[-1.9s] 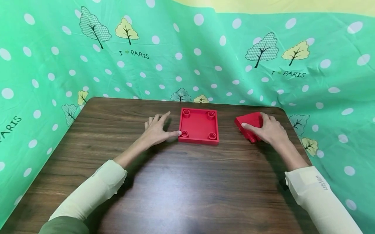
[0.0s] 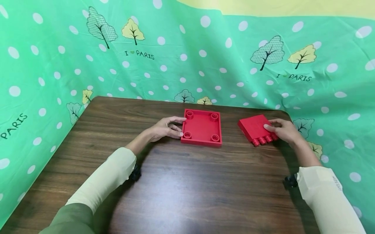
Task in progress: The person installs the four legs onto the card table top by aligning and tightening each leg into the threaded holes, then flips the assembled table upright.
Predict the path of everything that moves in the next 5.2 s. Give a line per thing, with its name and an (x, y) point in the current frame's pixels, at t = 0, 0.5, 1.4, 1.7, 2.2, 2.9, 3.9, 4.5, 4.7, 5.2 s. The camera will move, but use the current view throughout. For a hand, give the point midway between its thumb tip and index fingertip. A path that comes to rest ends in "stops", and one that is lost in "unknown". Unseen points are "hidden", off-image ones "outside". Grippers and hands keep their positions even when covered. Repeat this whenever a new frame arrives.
red table leg: (267, 125) (267, 125) (269, 126) (270, 125) (270, 124) (266, 119) (247, 118) (234, 118) (229, 117) (216, 117)
right hand: (276, 123) (275, 123) (279, 123) (282, 123) (281, 124) (276, 117) (255, 116) (240, 116) (236, 117) (224, 116)

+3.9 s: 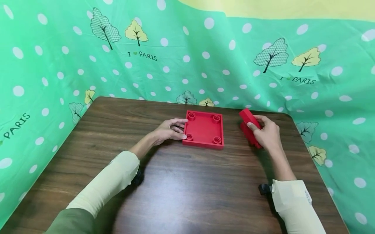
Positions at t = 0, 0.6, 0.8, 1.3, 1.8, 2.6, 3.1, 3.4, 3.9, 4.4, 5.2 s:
red table leg: (250, 121) (236, 120) (231, 119) (218, 119) (212, 117) (202, 109) (198, 103) (195, 104) (193, 105) (194, 105) (191, 107)
right hand: (258, 119) (243, 118) (238, 119) (226, 118) (219, 115) (210, 108) (205, 104) (202, 105) (201, 107) stops

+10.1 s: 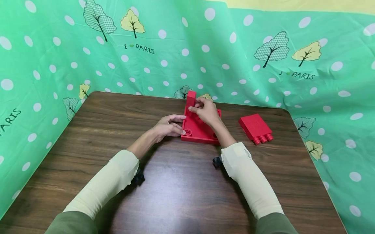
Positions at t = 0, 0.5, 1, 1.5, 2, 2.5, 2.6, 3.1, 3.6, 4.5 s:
right hand: (198, 104) (197, 104) (195, 102) (195, 103) (196, 103) (195, 103) (195, 103) (196, 105) (196, 105) (210, 107)

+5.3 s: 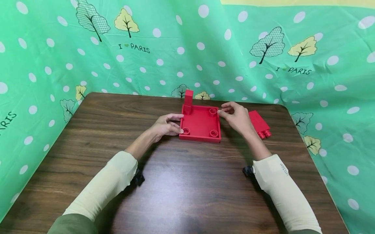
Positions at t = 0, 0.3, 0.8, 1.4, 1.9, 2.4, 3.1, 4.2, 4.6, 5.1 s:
red table leg: (261, 122) (261, 122) (261, 122) (261, 122) (261, 122) (261, 123) (264, 123) (264, 120) (265, 115) (257, 110)
right hand: (226, 109) (233, 110) (245, 110) (261, 112) (267, 115) (268, 118) (271, 118) (273, 119) (273, 115) (264, 106)

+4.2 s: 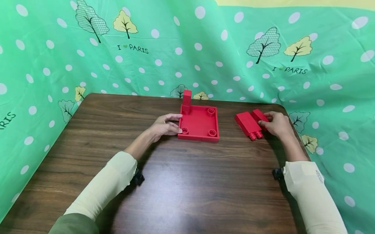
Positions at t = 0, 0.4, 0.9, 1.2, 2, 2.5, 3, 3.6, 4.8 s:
red table leg: (261, 119) (262, 114) (254, 108) (245, 107) (235, 107) (227, 107) (221, 107) (218, 106) (219, 103)
right hand: (271, 118) (271, 114) (261, 105) (253, 104) (242, 103) (234, 104) (228, 104) (225, 103) (227, 100)

